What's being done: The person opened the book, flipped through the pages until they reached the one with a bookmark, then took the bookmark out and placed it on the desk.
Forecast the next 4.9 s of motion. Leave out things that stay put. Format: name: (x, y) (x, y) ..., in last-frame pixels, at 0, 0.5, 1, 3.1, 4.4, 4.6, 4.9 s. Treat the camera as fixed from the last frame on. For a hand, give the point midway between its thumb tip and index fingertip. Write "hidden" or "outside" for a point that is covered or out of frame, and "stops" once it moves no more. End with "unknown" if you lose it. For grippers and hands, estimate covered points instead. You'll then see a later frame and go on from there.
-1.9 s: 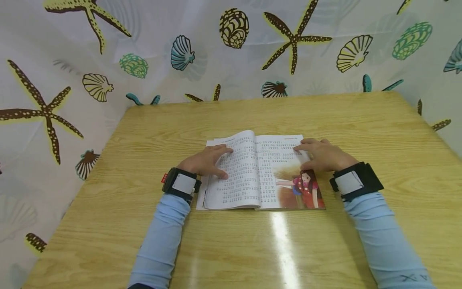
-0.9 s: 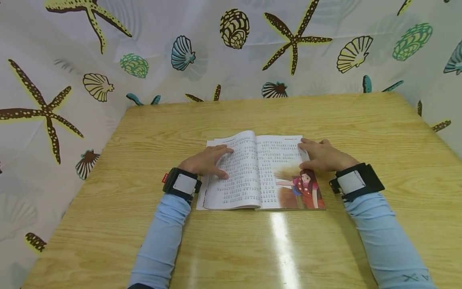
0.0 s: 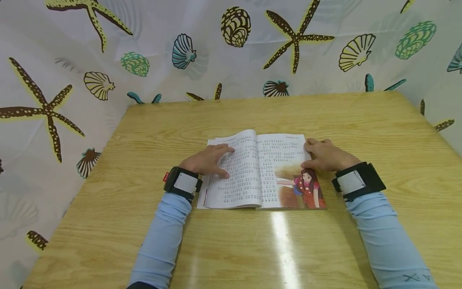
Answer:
right hand: (300, 156) (296, 156) (298, 149) (258, 176) (267, 173) (272, 173) (280, 166)

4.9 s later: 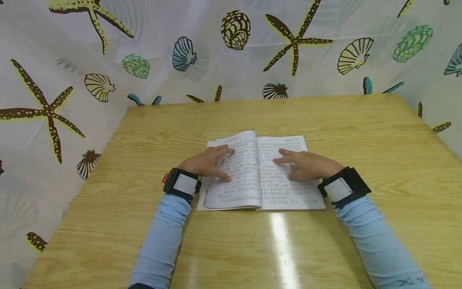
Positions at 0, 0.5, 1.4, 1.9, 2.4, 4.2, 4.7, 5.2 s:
right hand: (279, 168) (296, 159) (297, 151) (299, 152) (299, 152) (261, 174) stops

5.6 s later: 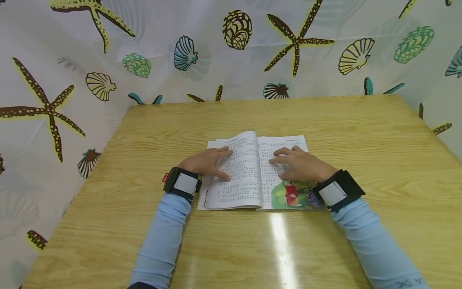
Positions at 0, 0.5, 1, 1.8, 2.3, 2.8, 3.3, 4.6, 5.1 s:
right hand: (274, 169) (295, 159) (298, 157) (301, 155) (299, 154) (295, 153) (300, 154) (264, 172) (261, 176)

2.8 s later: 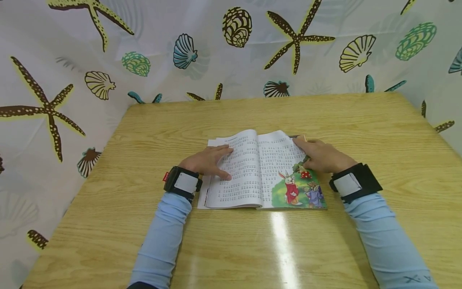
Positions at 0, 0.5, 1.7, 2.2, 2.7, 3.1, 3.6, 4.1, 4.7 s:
right hand: (296, 152) (301, 153) (264, 171) (261, 175) (261, 174) (261, 173) (269, 170) (293, 158) (297, 152)

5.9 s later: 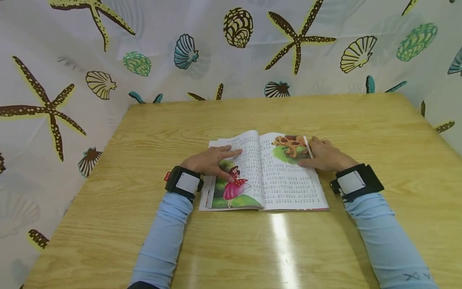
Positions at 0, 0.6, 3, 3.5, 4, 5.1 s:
right hand: (299, 151) (303, 146) (264, 172) (264, 172) (269, 169) (298, 157)

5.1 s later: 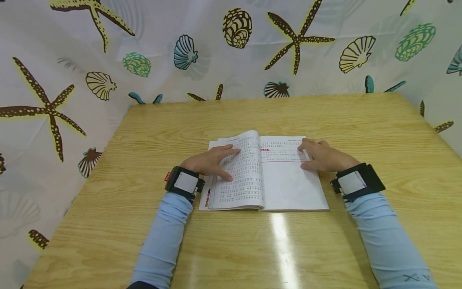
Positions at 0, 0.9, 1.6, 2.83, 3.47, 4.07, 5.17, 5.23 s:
right hand: (297, 157) (297, 152) (296, 149) (280, 143) (262, 168) stops

